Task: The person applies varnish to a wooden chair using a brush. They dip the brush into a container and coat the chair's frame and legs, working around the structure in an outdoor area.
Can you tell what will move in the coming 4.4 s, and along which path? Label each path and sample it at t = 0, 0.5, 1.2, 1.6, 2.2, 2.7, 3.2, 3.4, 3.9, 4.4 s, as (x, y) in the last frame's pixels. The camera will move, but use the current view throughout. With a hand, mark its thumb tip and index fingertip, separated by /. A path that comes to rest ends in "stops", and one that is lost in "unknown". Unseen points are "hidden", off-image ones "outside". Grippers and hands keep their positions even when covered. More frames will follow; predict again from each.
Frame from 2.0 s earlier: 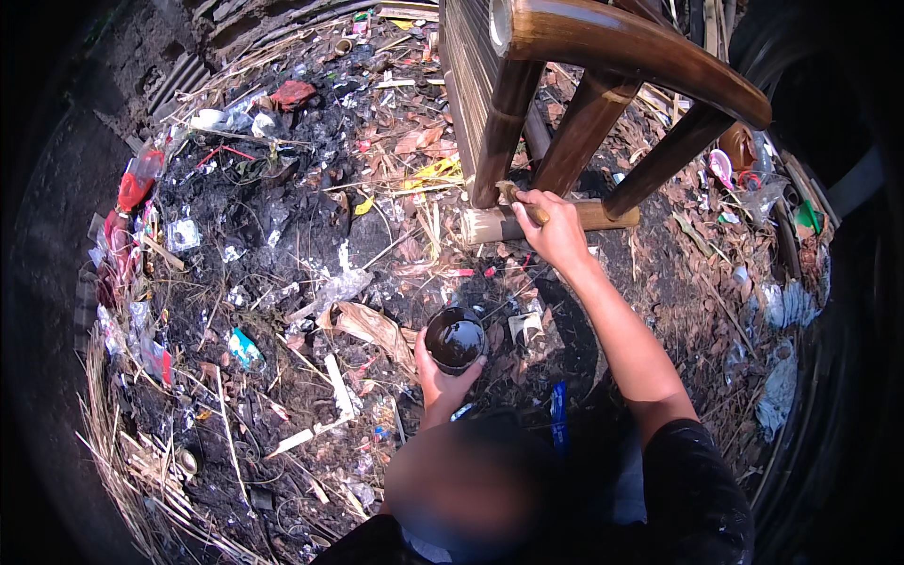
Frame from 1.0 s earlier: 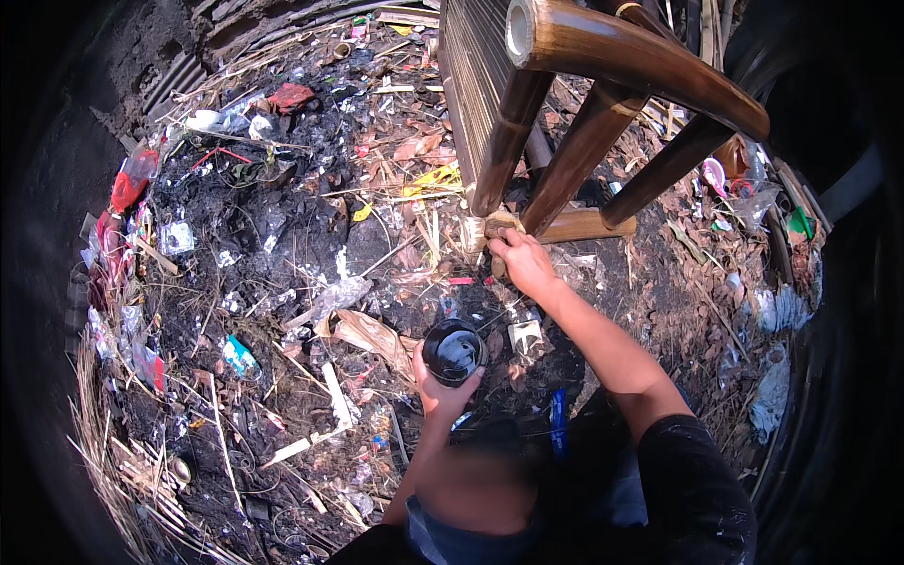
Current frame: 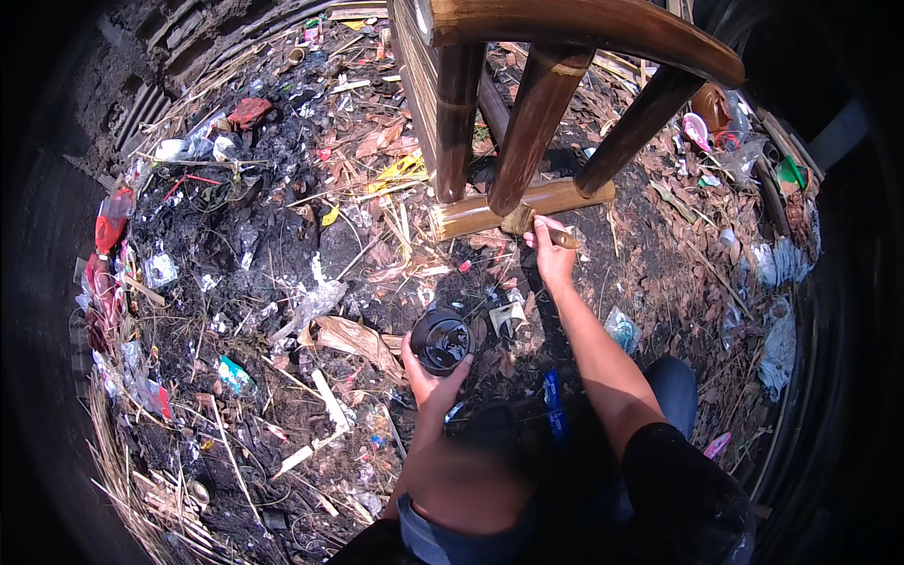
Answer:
wooden-handled paintbrush: (540, 227) (552, 213) (467, 208) (455, 188) (480, 237) (521, 278) (502, 318) (503, 317) (511, 324) (556, 319)
open varnish can: (442, 342) (452, 338) (439, 339) (442, 335) (445, 334) (464, 331) (483, 335) (487, 336) (489, 336) (509, 332)
left hand: (470, 360)/(413, 331) (480, 358)/(422, 326) (469, 357)/(410, 330) (471, 354)/(414, 329) (472, 352)/(416, 326) (490, 352)/(432, 319) (505, 359)/(454, 318) (508, 361)/(458, 319) (510, 361)/(466, 318) (528, 358)/(492, 309)
right hand: (540, 222)/(537, 219) (554, 206)/(550, 204) (471, 210)/(465, 213) (458, 197)/(456, 191) (483, 241)/(471, 238) (520, 263)/(518, 265) (494, 316)/(499, 315) (496, 323)/(499, 314) (506, 331)/(507, 317) (555, 326)/(552, 317)

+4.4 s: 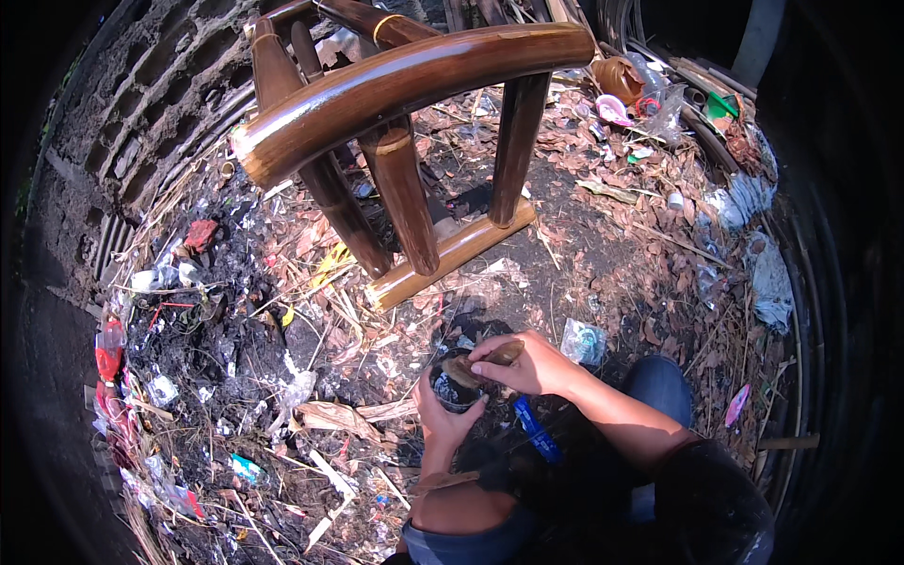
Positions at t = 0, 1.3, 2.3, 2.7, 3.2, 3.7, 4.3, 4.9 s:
wooden-handled paintbrush: (482, 362) (798, 221) (549, 32) (529, 46) (442, 145) (432, 179) (387, 119) (374, 116)
open varnish can: (456, 381) (717, 135) (562, 67) (568, 108) (559, 167) (528, 170) (530, 170) (522, 166)
left hand: (482, 399)/(434, 366) (759, 168)/(671, 115) (596, 62)/(541, 75) (593, 99)/(549, 121) (577, 151)/(553, 184) (544, 157)/(520, 183) (542, 156)/(524, 185) (535, 152)/(512, 177)
right hand: (481, 369)/(480, 360) (806, 209)/(792, 208) (553, 21)/(541, 32) (530, 36)/(520, 43) (439, 140)/(431, 149) (434, 177)/(425, 184) (386, 120)/(380, 123) (376, 117)/(371, 118)

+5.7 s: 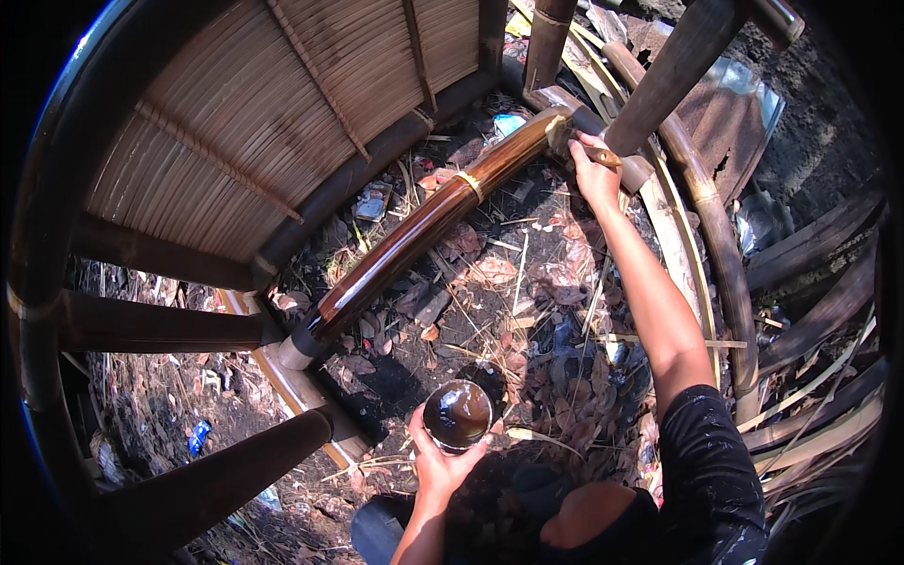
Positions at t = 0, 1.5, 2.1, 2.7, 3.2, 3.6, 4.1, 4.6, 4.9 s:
wooden-handled paintbrush: (581, 145) (320, 341) (306, 348) (306, 385) (344, 381) (359, 452) (359, 395) (310, 428) (345, 445)
open varnish can: (459, 415) (471, 418) (481, 415) (478, 416) (483, 416) (485, 428) (484, 418) (477, 407) (483, 409)
left hand: (489, 439)/(423, 402) (494, 445)/(436, 404) (498, 440)/(441, 399) (498, 441)/(441, 400) (502, 441)/(447, 398) (503, 438)/(455, 400) (505, 440)/(450, 395) (499, 436)/(465, 402) (501, 431)/(476, 404)
right hand: (573, 142)/(579, 133) (316, 344)/(309, 329) (300, 348)/(297, 333) (303, 394)/(295, 382) (340, 395)/(336, 381) (359, 452)/(342, 441) (356, 410)/(348, 398) (302, 437)/(291, 421) (331, 457)/(315, 443)

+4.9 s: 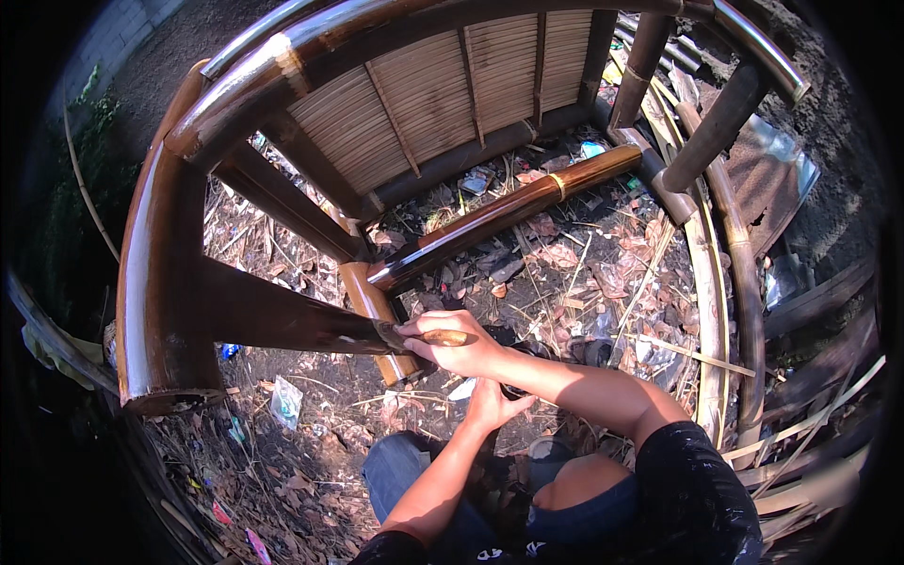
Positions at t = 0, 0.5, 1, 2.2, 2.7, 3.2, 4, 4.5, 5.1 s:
wooden-handled paintbrush: (417, 338) (373, 380) (355, 402) (281, 313) (309, 218) (362, 127) (177, 125) (544, 266) (537, 365)
left hand: (530, 396)/(515, 367) (534, 397)/(501, 347) (537, 396)/(505, 344) (529, 403)/(494, 356) stops
right hand: (401, 346)/(392, 329) (383, 386)/(350, 382) (363, 403)/(339, 402) (304, 343)/(271, 320) (293, 255)/(279, 223) (319, 154)/(308, 120) (170, 132)/(178, 114) (527, 267)/(523, 254) (534, 367)/(530, 354)

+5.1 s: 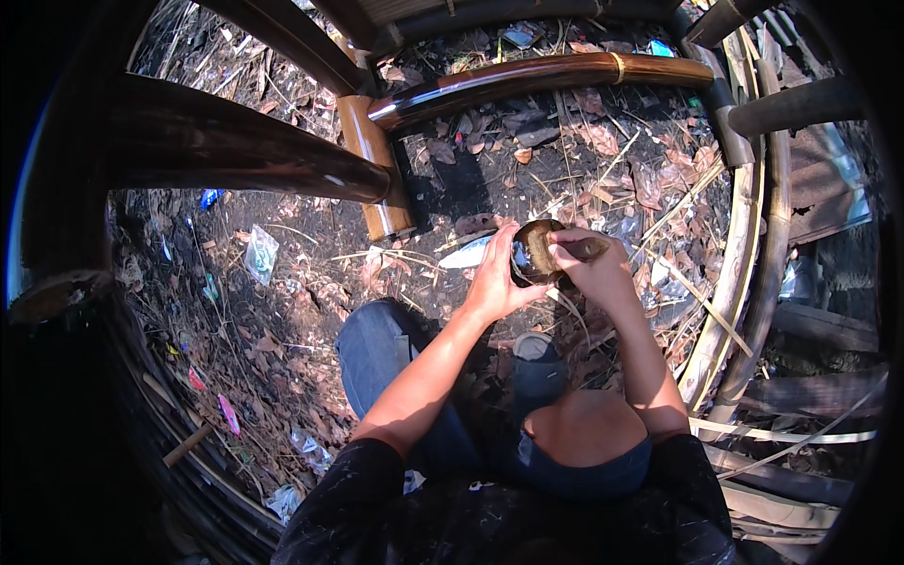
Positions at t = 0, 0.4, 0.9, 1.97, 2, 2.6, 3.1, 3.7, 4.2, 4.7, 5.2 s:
wooden-handled paintbrush: (562, 250) (575, 252) (625, 271) (724, 311) (728, 313) (739, 336) (742, 342) (738, 334) (733, 329) (739, 325) (734, 255)
open varnish can: (538, 253) (549, 256) (600, 255) (675, 261) (681, 261) (702, 280) (697, 282) (690, 272) (689, 280) (670, 273) (361, 264)
left hand: (549, 290)/(517, 224) (552, 291)/(527, 226) (598, 292)/(583, 221) (672, 294)/(668, 231) (676, 293)/(671, 231) (694, 310)/(699, 248) (687, 313)/(694, 246) (680, 307)/(680, 237) (677, 319)/(676, 232) (665, 311)/(663, 234) (398, 296)/(330, 248)
right hand: (559, 252)/(558, 236) (567, 269)/(562, 251) (628, 269)/(629, 250) (742, 329)/(732, 311) (745, 332)/(735, 313) (753, 358)/(748, 339) (754, 361)/(749, 343) (752, 356)/(746, 339) (746, 352)/(744, 331) (753, 345)/(750, 324) (747, 275)/(736, 255)

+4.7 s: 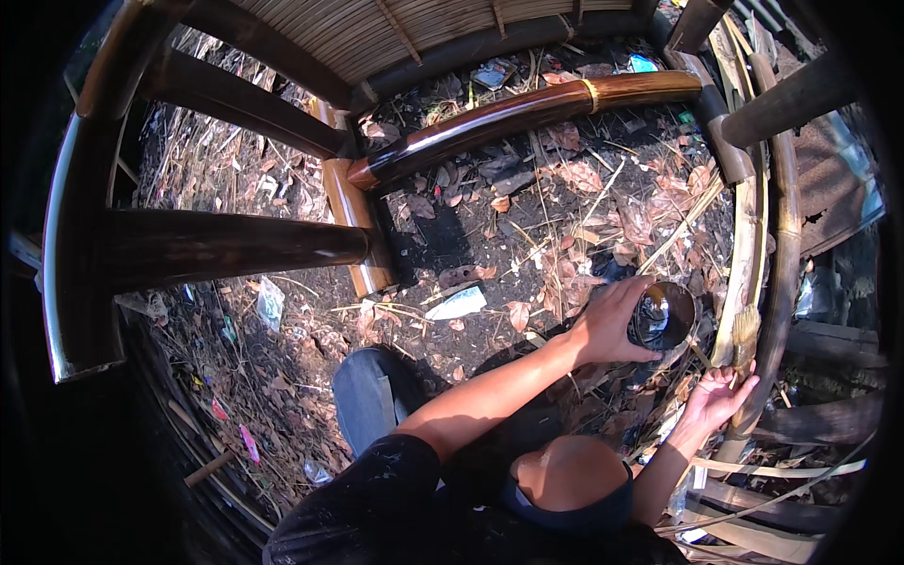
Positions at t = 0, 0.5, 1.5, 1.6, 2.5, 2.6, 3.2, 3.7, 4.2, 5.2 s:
wooden-handled paintbrush: (743, 363) (735, 289) (638, 265) (618, 254) (302, 74) (251, 43) (272, 36) (234, 3) outside outside
open varnish can: (660, 316) (342, 319) (298, 332) stops
left hand: (653, 357)/(651, 276) (375, 350)/(316, 304) (328, 344)/(262, 344) (309, 351)/(243, 357) unknown
right hand: (758, 384)/(755, 361) (749, 310)/(738, 288) (671, 276)/(655, 251) (653, 261)/(637, 238) (292, 71)/(292, 77) (252, 42)/(246, 46) (253, 29)/(253, 28) (230, 10)/outside outside outside

